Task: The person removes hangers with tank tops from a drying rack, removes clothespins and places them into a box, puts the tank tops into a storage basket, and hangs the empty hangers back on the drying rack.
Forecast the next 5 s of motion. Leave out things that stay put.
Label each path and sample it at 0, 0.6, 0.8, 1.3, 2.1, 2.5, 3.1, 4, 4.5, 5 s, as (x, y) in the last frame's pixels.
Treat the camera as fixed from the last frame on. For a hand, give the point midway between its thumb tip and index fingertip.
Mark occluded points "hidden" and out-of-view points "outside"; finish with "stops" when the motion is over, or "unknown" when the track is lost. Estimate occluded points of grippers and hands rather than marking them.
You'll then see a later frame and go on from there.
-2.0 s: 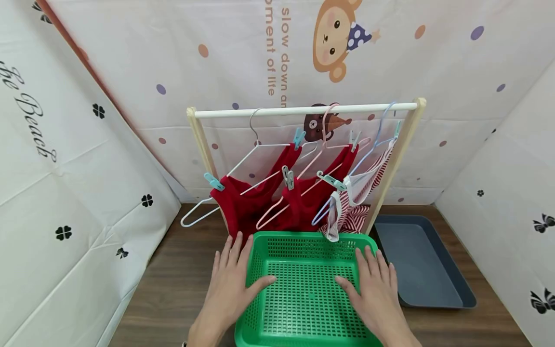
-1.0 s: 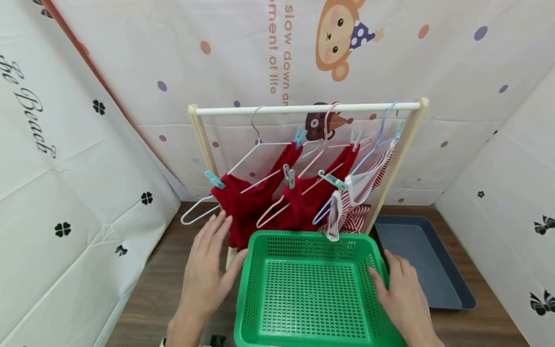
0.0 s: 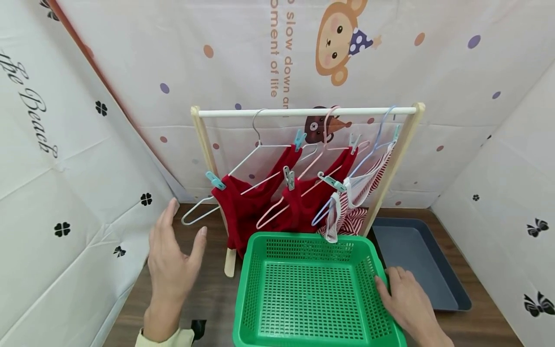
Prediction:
white wire hanger: (259, 147) (259, 147) (260, 147) (260, 147) (253, 147) (247, 143) (231, 151) (216, 177) (201, 190) (197, 202)
red tank top: (252, 204) (252, 204) (252, 204) (253, 206) (248, 205) (244, 207) (236, 215) (226, 231) (219, 238) (215, 243)
blue clothespin: (300, 140) (300, 140) (300, 140) (300, 141) (296, 142) (294, 138) (283, 145) (272, 173) (256, 185) (254, 199)
blue clothespin: (215, 180) (215, 180) (215, 180) (216, 182) (207, 180) (199, 178) (181, 188) (167, 209) (152, 222) (148, 232)
left hand: (187, 215) (196, 211) (198, 206) (206, 202) (193, 198) (184, 197) (168, 206) (151, 227) (137, 239) (134, 246)

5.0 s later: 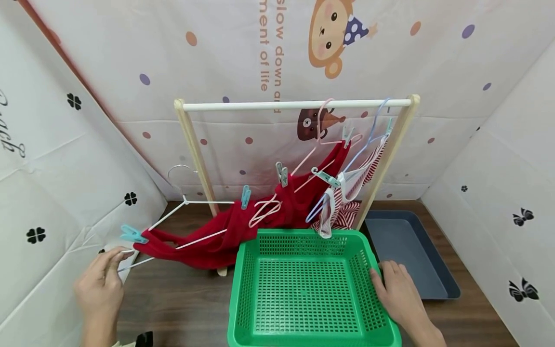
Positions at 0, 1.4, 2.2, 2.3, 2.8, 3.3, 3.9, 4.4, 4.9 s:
white wire hanger: (186, 202) (207, 229) (223, 231) (224, 230) (241, 229) (263, 227) (283, 222) (300, 226) (302, 220)
red tank top: (206, 244) (216, 253) (226, 252) (230, 252) (246, 247) (263, 247) (278, 243) (285, 248) (286, 246)
blue clothespin: (245, 197) (264, 231) (280, 233) (283, 232) (304, 233) (326, 232) (352, 227) (362, 236) (360, 228)
blue clothespin: (133, 235) (153, 252) (169, 253) (172, 251) (188, 246) (209, 243) (227, 239) (243, 237) (251, 234)
left hand: (118, 251) (138, 266) (156, 264) (159, 264) (176, 259) (199, 256) (220, 251) (233, 251) (240, 248)

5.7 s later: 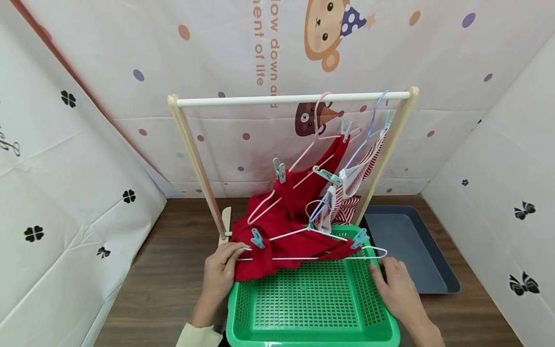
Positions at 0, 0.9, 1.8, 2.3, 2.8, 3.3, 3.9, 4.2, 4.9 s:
right hand: (376, 267) (377, 267) (384, 248) (368, 243) (359, 239) (360, 245) (360, 248) (362, 249) (372, 242)

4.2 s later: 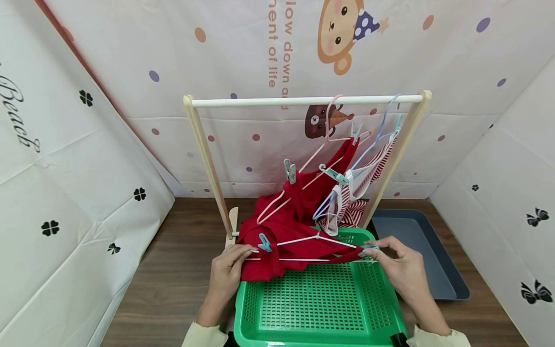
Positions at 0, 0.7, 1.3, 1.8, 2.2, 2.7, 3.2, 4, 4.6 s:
blue clothespin: (369, 248) (378, 244) (380, 240) (387, 238) (401, 235) (414, 235) (423, 237) (429, 240) (420, 256)
right hand: (370, 252) (381, 245) (382, 243) (386, 240) (399, 236) (412, 235) (421, 236) (426, 240) (419, 257)

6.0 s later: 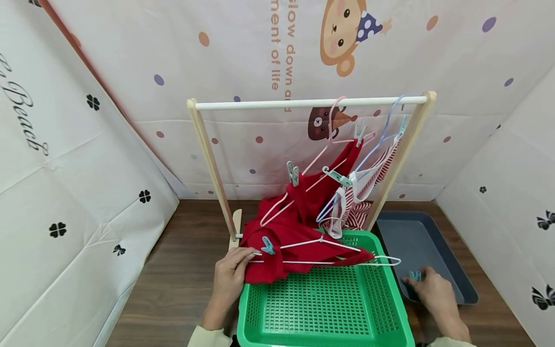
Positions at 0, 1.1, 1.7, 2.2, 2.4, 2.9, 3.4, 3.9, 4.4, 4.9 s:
red tank top: (296, 254) (295, 253) (296, 254) (296, 254) (295, 254) (295, 254) (296, 254) (294, 254) (286, 255) (276, 261)
right hand: (419, 283) (419, 272) (418, 250) (406, 243) (400, 244) (374, 248) (340, 253) (307, 259) (292, 255) (280, 252)

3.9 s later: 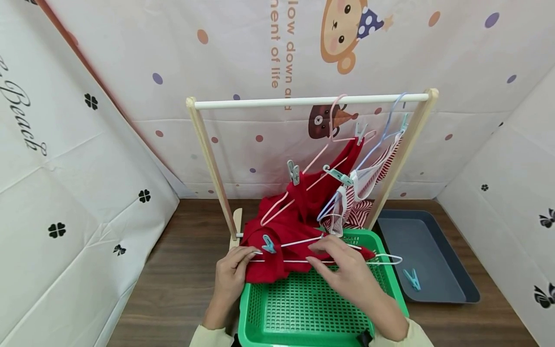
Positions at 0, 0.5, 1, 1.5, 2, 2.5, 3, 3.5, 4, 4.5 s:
red tank top: (295, 254) (287, 254) (277, 261) (305, 235) stops
right hand: (308, 259) (293, 254) (281, 251) (267, 253) (258, 254) (259, 256) (260, 253) (259, 251) (260, 253) (260, 248)

